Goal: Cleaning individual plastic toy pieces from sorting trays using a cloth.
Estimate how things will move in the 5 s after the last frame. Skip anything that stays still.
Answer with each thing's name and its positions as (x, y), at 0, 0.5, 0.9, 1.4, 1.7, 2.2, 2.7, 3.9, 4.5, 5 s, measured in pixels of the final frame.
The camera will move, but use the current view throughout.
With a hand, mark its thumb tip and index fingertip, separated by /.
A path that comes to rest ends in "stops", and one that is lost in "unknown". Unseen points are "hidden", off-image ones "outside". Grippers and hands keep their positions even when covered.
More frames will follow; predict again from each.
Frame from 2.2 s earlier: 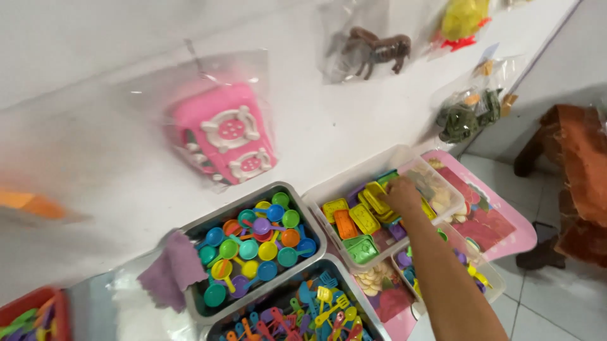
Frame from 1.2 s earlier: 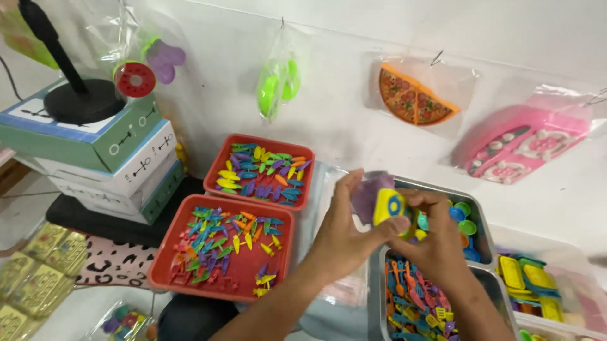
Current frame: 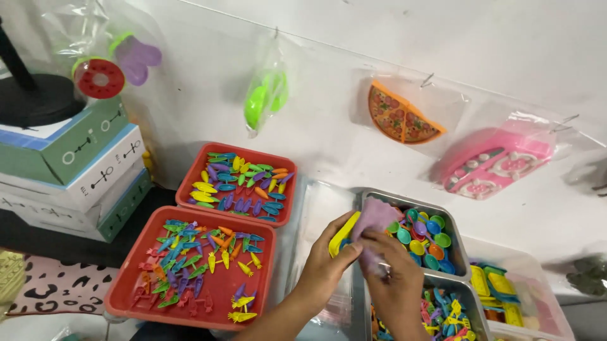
yellow toy stove with blue burners: (343, 234) (357, 251) (356, 256) (379, 286) (381, 299) (390, 290) (387, 292) (341, 238) (333, 231) (345, 237)
purple cloth: (376, 230) (381, 264) (387, 246) (395, 238) (395, 238) (395, 238) (395, 238) (379, 248) (355, 243) (370, 258)
left hand: (353, 246)/(356, 216) (362, 249)/(365, 238) (365, 260)/(360, 250) (375, 292)/(372, 299) (371, 301)/(367, 305) (377, 295)/(373, 291) (376, 295)/(373, 295) (342, 241)/(343, 228) (335, 232)/(345, 214) (348, 238)/(349, 218)
right hand: (368, 261)/(378, 231) (395, 259)/(390, 245) (395, 264)/(406, 234) (394, 301)/(398, 299) (399, 318)/(399, 315) (400, 306)/(402, 302) (405, 311)/(400, 303) (361, 262)/(381, 230) (346, 281)/(352, 248) (380, 266)/(375, 256)

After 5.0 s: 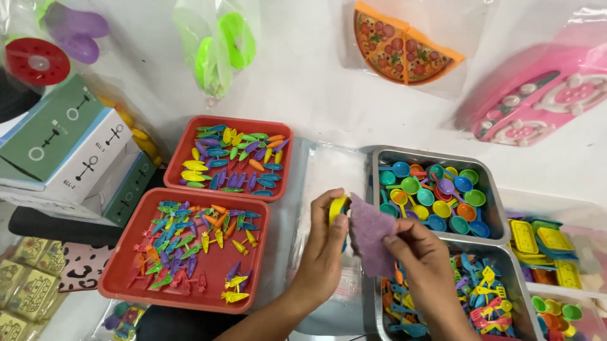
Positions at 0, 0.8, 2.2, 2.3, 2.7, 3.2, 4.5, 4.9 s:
yellow toy stove with blue burners: (339, 216) (344, 235) (343, 259) (344, 260) (342, 255) (335, 238) (340, 226) (351, 234)
purple cloth: (373, 236) (392, 242) (384, 249) (385, 247) (368, 242) (412, 228) (352, 252) (371, 246)
left hand: (340, 218)/(345, 192) (374, 244)/(366, 224) (365, 243)/(366, 237) (366, 243)/(368, 240) (368, 244)/(368, 238) (325, 213)/(337, 202) (319, 220)/(355, 200) (347, 233)/(365, 213)
right hand: (389, 241)/(382, 231) (385, 251)/(404, 213) (396, 236)/(408, 231) (395, 237)/(406, 231) (375, 271)/(378, 243) (415, 236)/(426, 220) (362, 279)/(342, 248) (370, 263)/(364, 235)

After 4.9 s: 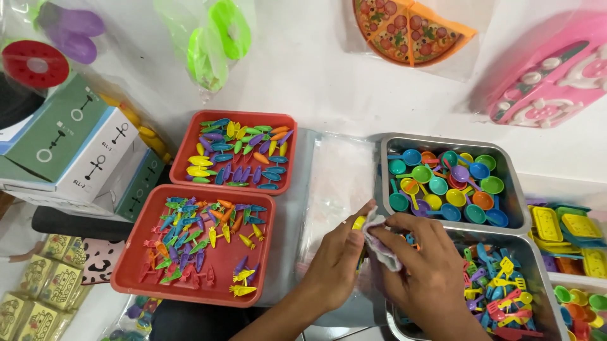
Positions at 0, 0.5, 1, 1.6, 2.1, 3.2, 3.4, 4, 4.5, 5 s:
yellow toy stove with blue burners: (359, 229) (345, 228) (323, 220) (333, 234) (336, 233) (348, 235) (351, 243) (366, 227) (351, 224) (326, 230)
purple cloth: (381, 242) (362, 257) (342, 264) (372, 241) (359, 260) (364, 247) (374, 239) (366, 255) (361, 253) (354, 257)
left hand: (355, 229)/(375, 206) (330, 217)/(362, 192) (295, 208)/(327, 180) (296, 212)/(339, 184) (302, 216)/(341, 189) (329, 215)/(366, 197) (329, 218)/(366, 197) (338, 223)/(380, 212) (327, 214)/(366, 198) (291, 212)/(333, 182)
right hand: (382, 259)/(375, 230) (362, 273)/(355, 247) (357, 294)/(335, 268) (376, 270)/(373, 243) (372, 284)/(354, 262) (371, 269)/(356, 248) (381, 263)/(369, 240) (376, 279)/(355, 257) (370, 283)/(351, 260) (369, 282)/(348, 262)

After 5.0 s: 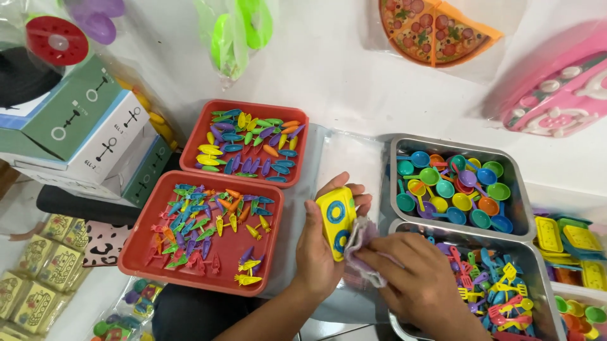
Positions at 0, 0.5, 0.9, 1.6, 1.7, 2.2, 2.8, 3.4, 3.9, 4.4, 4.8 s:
yellow toy stove with blue burners: (338, 223) (364, 239) (371, 239) (374, 253) (378, 239) (347, 227) (344, 204) (374, 215) (392, 219) (366, 206) (380, 213)
purple cloth: (362, 252) (397, 231) (390, 231) (394, 234) (392, 227) (374, 243) (355, 250) (380, 272) (412, 241) (401, 226) (416, 221)
left hand: (305, 202)/(346, 176) (347, 211)/(385, 196) (359, 218)/(370, 255) (376, 225)/(379, 226) (366, 223)/(379, 218) (342, 196)/(357, 190) (309, 181)/(344, 177) (366, 230)/(383, 192) (394, 234)/(389, 171) (377, 210)/(379, 196) (383, 218)/(380, 195)
right hand: (376, 277)/(357, 256) (391, 247)/(392, 222) (388, 248)/(386, 222) (410, 251)/(387, 228) (405, 243)/(392, 227) (384, 264)/(370, 231) (355, 299)/(345, 242) (378, 258)/(383, 239) (422, 223)/(435, 203) (405, 242)/(397, 202) (417, 220)/(407, 196)

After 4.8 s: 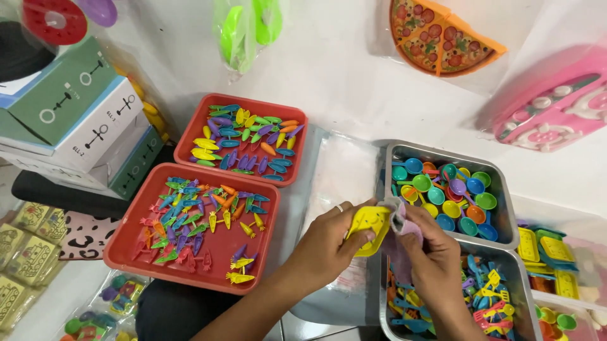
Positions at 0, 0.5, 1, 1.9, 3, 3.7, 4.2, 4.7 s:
yellow toy stove with blue burners: (367, 229) (358, 257) (371, 227) (378, 237) (353, 230) (344, 221) (347, 225) (354, 232)
purple cloth: (400, 237) (382, 251) (408, 237) (412, 250) (370, 219) (409, 243) (415, 233) (388, 247)
left hand: (369, 234)/(368, 211) (371, 258)/(367, 181) (374, 233)/(371, 218) (377, 241)/(374, 228) (341, 203)/(364, 192) (337, 198)/(355, 189) (343, 203)/(358, 194) (344, 209)/(368, 200)
right hand: (400, 236)/(393, 212) (400, 265)/(377, 232) (415, 244)/(407, 222) (409, 241)/(400, 219) (374, 245)/(358, 224) (384, 250)/(399, 229) (414, 251)/(424, 225) (385, 258)/(375, 229)

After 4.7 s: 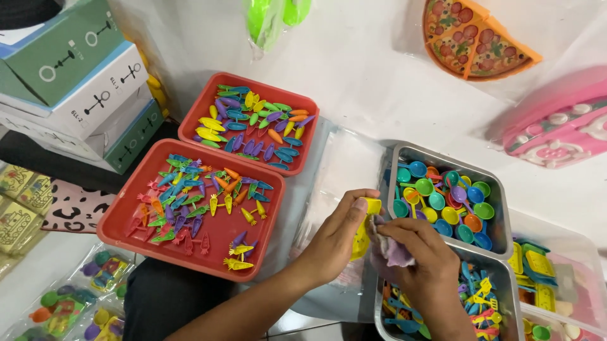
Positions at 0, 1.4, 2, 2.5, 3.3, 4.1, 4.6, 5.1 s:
yellow toy stove with blue burners: (363, 229) (373, 232) (379, 235) (376, 240) (372, 243) (373, 261) (372, 233) (374, 229)
purple cloth: (392, 247) (388, 266) (393, 266) (398, 261) (390, 257) (394, 263) (385, 278) (384, 272)
left hand: (357, 204)/(379, 198) (359, 209)/(392, 204) (367, 214)/(400, 211) (368, 213)/(399, 205) (370, 215)/(394, 205) (380, 228)/(396, 223) (366, 211)/(394, 199) (366, 211)/(393, 199)
right hand: (387, 258)/(382, 229) (378, 272)/(376, 249) (371, 265)/(373, 250) (372, 266)/(382, 243) (383, 257)/(386, 234) (380, 263)/(386, 246) (376, 273)/(373, 260) (371, 272)/(376, 256)

